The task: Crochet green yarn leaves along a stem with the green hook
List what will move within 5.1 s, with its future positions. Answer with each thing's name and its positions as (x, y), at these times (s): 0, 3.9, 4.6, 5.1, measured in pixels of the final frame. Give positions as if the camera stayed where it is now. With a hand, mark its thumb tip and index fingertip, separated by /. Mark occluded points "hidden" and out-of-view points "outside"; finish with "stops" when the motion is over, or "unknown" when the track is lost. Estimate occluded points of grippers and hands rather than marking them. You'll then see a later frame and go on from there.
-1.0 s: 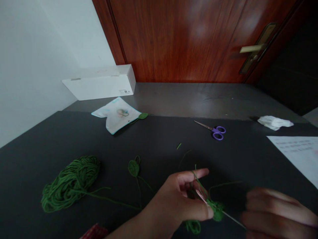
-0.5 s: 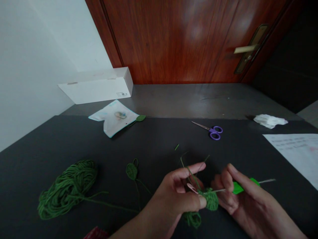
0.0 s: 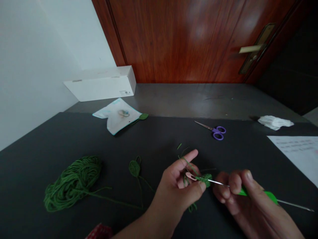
green-handled crochet hook: (251, 194) hidden (312, 238) (270, 205)
green crochet leaf in progress on wire stem: (204, 181) (221, 228) (223, 234) (210, 192)
left hand: (210, 183)/(197, 152) outside/(224, 188) outside/(238, 206) (215, 194)/(201, 159)

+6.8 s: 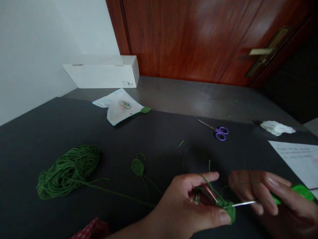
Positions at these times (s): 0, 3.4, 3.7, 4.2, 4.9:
green-handled crochet hook: (283, 197) hidden (252, 187) (268, 209) (276, 209)
green crochet leaf in progress on wire stem: (227, 211) (226, 222) (222, 202) (216, 194) (220, 198)
left hand: (245, 231)/(220, 176) (237, 234)/(225, 181) (230, 210)/(220, 169) (226, 209)/(213, 165) (210, 181)/(210, 163)

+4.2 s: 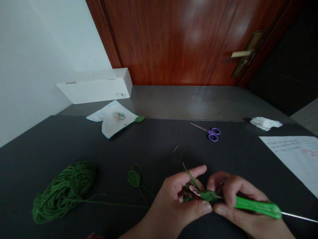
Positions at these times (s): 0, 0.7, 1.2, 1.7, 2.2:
green-handled crochet hook: (256, 206) (262, 206) (246, 192) (243, 189) (251, 196)
green crochet leaf in progress on wire stem: (209, 197) (212, 201) (212, 203) stops
left hand: (217, 212)/(206, 168) (201, 186)/(202, 167) (205, 187)/(203, 167) (207, 196)/(206, 170) (215, 208)/(208, 166)
right hand: (217, 208)/(230, 210) (218, 204)/(239, 213) (222, 202)/(233, 201) (222, 201)/(230, 201) (220, 202)/(233, 205)

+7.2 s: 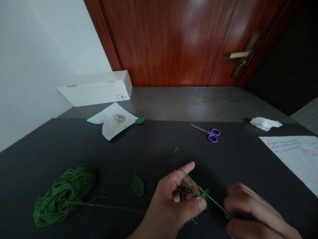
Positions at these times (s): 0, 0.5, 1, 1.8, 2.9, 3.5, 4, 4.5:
green-handled crochet hook: hidden hidden (273, 213) (256, 226) (268, 201) (271, 216) (268, 208) (257, 193)
green crochet leaf in progress on wire stem: (205, 199) (204, 197) (208, 206) (212, 209) (220, 216) (213, 207) (217, 209) (221, 217)
left hand: (213, 204)/(195, 164) (209, 198)/(191, 160) (210, 209)/(197, 167) (213, 213)/(201, 166) (226, 227)/(183, 159) (218, 214)/(179, 157) (213, 213)/(191, 167) (220, 220)/(193, 170)

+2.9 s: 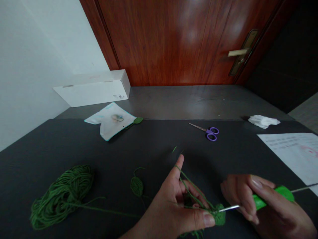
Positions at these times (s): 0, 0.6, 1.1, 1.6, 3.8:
green-handled crochet hook: (266, 199) (269, 214) (266, 206) (255, 191) (282, 229)
green crochet leaf in progress on wire stem: (219, 214) (212, 206) (216, 207) (220, 216) (218, 221)
left hand: (224, 226)/(181, 158) (216, 212)/(177, 156) (211, 212)/(190, 167) (219, 219)/(192, 169) (220, 225)/(199, 165)
right hand: (249, 180)/(254, 221) (253, 195)/(242, 226) (252, 184)/(240, 212) (240, 171)/(250, 210) (267, 202)/(255, 233)

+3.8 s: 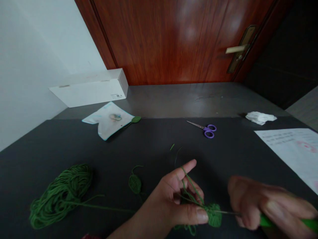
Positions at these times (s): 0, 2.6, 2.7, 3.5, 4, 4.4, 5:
green-handled crochet hook: (273, 221) (241, 222) (269, 225) (216, 211) (228, 208) (238, 206) (256, 202)
green crochet leaf in progress on wire stem: (214, 215) (210, 210) (211, 210) (202, 199) (211, 229) (207, 233) (202, 226)
left hand: (214, 219)/(196, 162) (212, 214)/(187, 158) (212, 215)/(189, 159) (209, 205)/(188, 159) outside/(205, 181) outside/(223, 208) (201, 226)/(209, 186)
right hand: (260, 195)/(248, 226) outside outside/(247, 238) (207, 231)/(206, 222) unknown

